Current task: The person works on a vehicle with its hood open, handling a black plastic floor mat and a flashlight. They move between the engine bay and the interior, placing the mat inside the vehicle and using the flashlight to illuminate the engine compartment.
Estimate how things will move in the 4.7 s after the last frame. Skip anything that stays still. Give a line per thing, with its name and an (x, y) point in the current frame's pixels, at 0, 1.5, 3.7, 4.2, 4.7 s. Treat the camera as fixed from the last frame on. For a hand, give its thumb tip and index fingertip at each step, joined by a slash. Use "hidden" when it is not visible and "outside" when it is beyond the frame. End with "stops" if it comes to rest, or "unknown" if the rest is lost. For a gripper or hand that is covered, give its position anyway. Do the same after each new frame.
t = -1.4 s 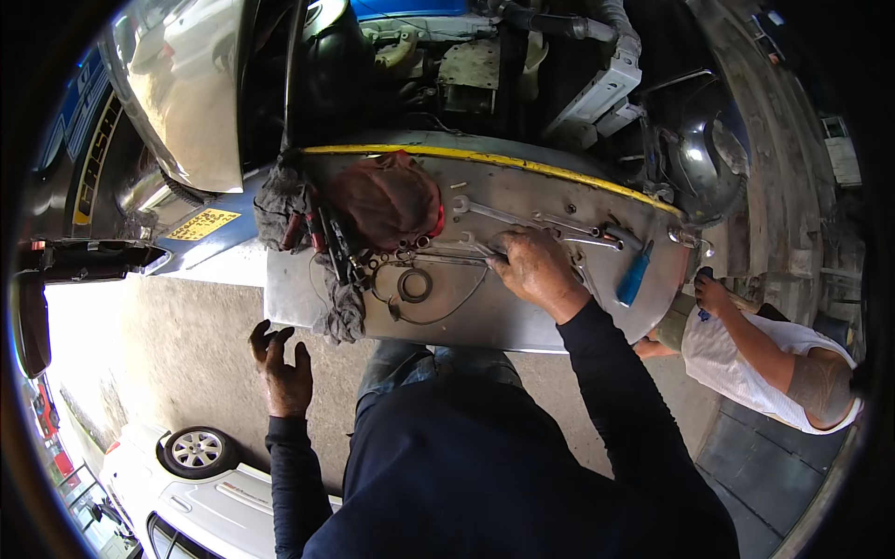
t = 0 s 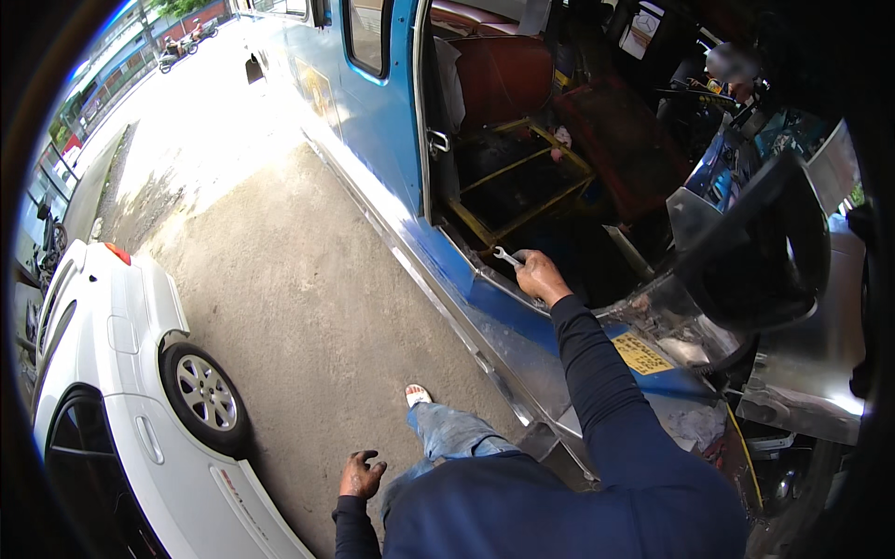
small silver wrench: (510, 260) hidden (486, 186) (489, 176) hidden
left hand: (382, 464)/(372, 455) (309, 294)/(304, 294) unknown
right hand: (515, 265)/(511, 260) (469, 190)/(472, 191) (485, 190)/(492, 201) (488, 181)/(495, 191) (478, 193)/(480, 199)

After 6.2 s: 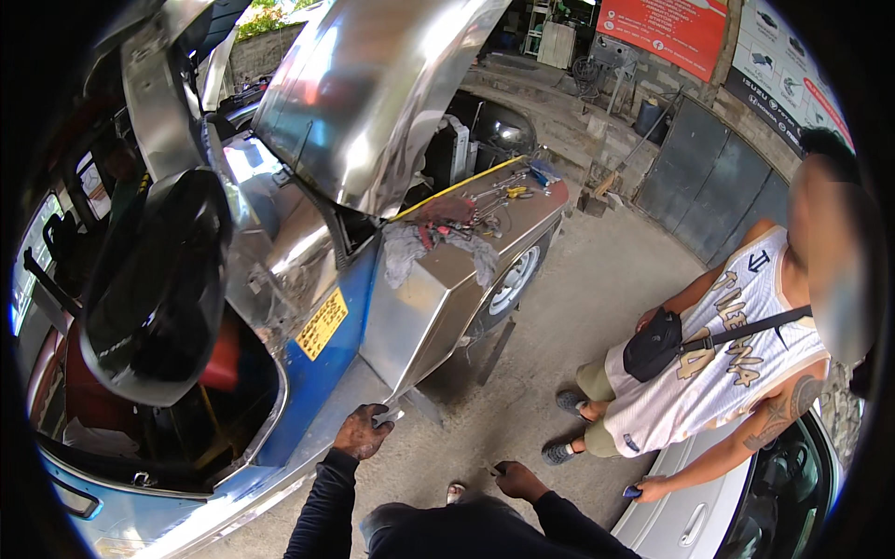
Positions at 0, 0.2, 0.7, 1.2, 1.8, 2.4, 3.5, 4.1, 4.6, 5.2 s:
small silver wrench: (496, 472) (516, 409) (528, 260) (493, 212) (511, 205) stops
black ribbed LED work light with battery: hidden hidden hidden hidden (335, 152) (295, 171) (398, 98) (497, 134) (493, 149) (469, 170)
left hand: (392, 426)/(384, 413) (422, 393)/(413, 380) (446, 272)/(439, 263) (435, 210)/(421, 202) (356, 150)/(322, 154) (317, 172)/(280, 161) (421, 117)/(386, 106) (530, 144)/(486, 143) (552, 137)/(506, 140) (519, 186)/(476, 190)
right hand: (495, 477)/(492, 468) (521, 420)/(513, 415) (537, 269)/(533, 267) (502, 222)/(496, 218) (532, 196)/(529, 191) (523, 195)/(520, 193) (512, 185)/(510, 181) (517, 195)/(488, 159) (491, 181)/(470, 171) (503, 192)/(481, 198)

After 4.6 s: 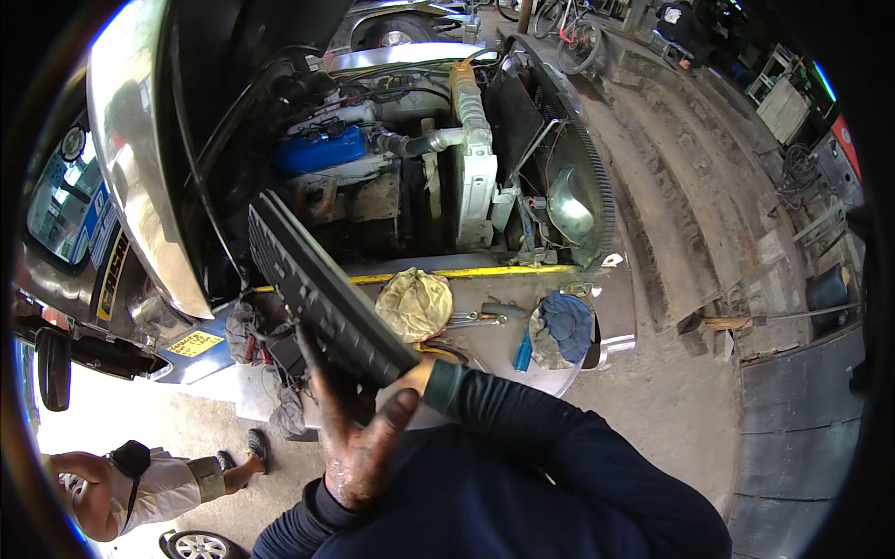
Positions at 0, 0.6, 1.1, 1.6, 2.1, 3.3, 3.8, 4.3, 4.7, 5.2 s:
black ribbed LED work light with battery: (322, 305) (289, 312) (277, 324) (292, 329) (313, 318) (293, 330) (289, 328) (295, 313) (300, 200) (300, 176)
crumpled yellow cloth cap: (414, 305) (414, 305) (408, 300) (380, 385) stops
left hand: (407, 397)/(309, 321) (303, 412)/(262, 361) (288, 398)/(255, 359) (299, 399)/(270, 364) (315, 385)/(286, 351) (311, 384)/(279, 357) (308, 384)/(278, 361) (304, 380)/(277, 354) (306, 289)/(269, 259) (315, 256)/(279, 234)
right hand: (332, 343)/(324, 298) (291, 394)/(280, 368) (411, 317)/(419, 297) (435, 362)/(453, 337) (521, 357)/(548, 333) (557, 327)/(576, 317) (555, 326)/(574, 318) (553, 324)/(572, 316) stops

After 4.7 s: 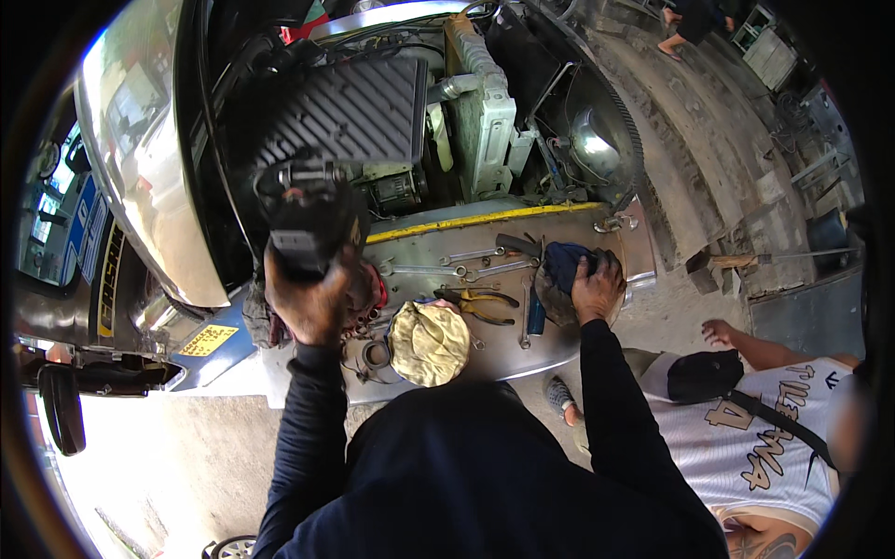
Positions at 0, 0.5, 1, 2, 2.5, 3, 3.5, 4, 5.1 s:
black ribbed LED work light with battery: (330, 147) (331, 118) (341, 116) (361, 258) (357, 293) (365, 323) (398, 303) (372, 315) (339, 213)
left hand: (348, 245)/(296, 220) (358, 205)/(308, 188) (365, 211)/(314, 190) (374, 339)/(339, 306) (370, 375)/(338, 346) (373, 393)/(346, 361) (388, 379)/(350, 344) (387, 388)/(353, 359) (352, 248)/(306, 243)
right hand: (583, 258)/(600, 250) (584, 257)/(601, 248) (583, 259)/(600, 249) (580, 267)/(599, 257) (489, 162)/(502, 120) (442, 197)/(457, 213) (443, 304)/(452, 273) (423, 334)/(432, 270) (467, 199)/(460, 197)

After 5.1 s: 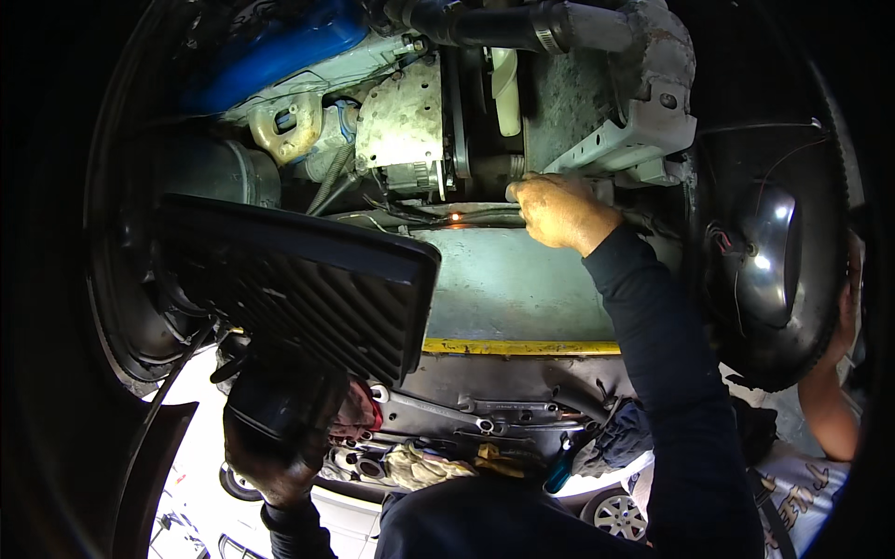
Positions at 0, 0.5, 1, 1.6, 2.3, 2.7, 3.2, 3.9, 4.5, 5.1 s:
black ribbed LED work light with battery: (296, 307) (289, 368) (302, 434) (295, 411) (305, 414) (304, 395) (300, 405) (295, 406) (197, 318) (223, 301)
left hand: (320, 425)/(254, 376) (323, 488)/(261, 424) (338, 503)/(297, 457) (339, 473)/(302, 437) (347, 477)/(309, 440) (344, 455)/(308, 422) (346, 468)/(307, 432) (348, 462)/(302, 436) (276, 399)/(234, 373) (279, 367)/(244, 350)
right hand: (533, 215)/(521, 203) (563, 307)/(571, 261) (563, 431)/(605, 407) (571, 420)/(613, 395) (561, 425)/(601, 402) (564, 415)/(606, 392) (571, 413)/(612, 393) (570, 416)/(608, 392) (577, 415)/(614, 391) (591, 418)/(625, 395)

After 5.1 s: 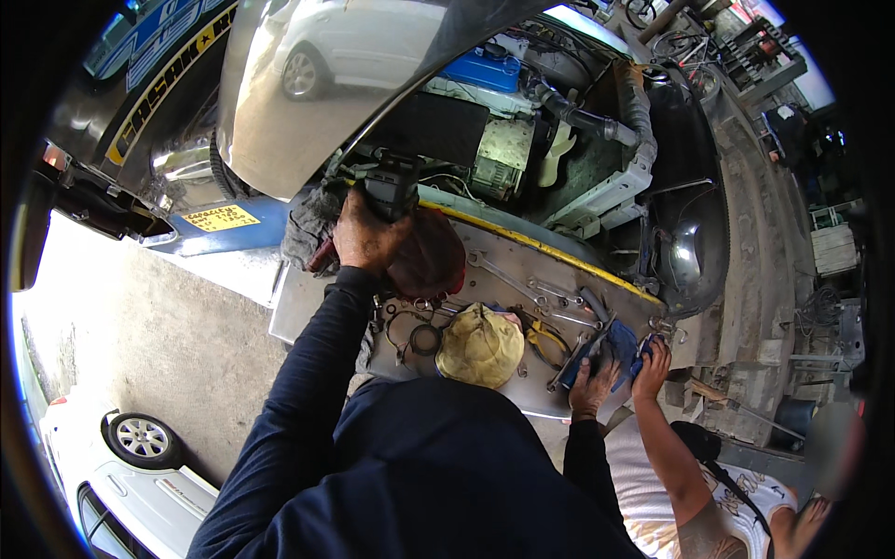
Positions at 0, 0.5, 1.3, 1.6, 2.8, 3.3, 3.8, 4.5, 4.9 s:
black ribbed LED work light with battery: (417, 143) (435, 155) (470, 157) (458, 148) (457, 151) (446, 146) (441, 146) stops
left hand: (409, 211)/(371, 193) (415, 223)/(376, 186) (425, 219)/(407, 167) (429, 216)/(400, 170) (415, 226)/(388, 174) (423, 223)/(386, 179) stops

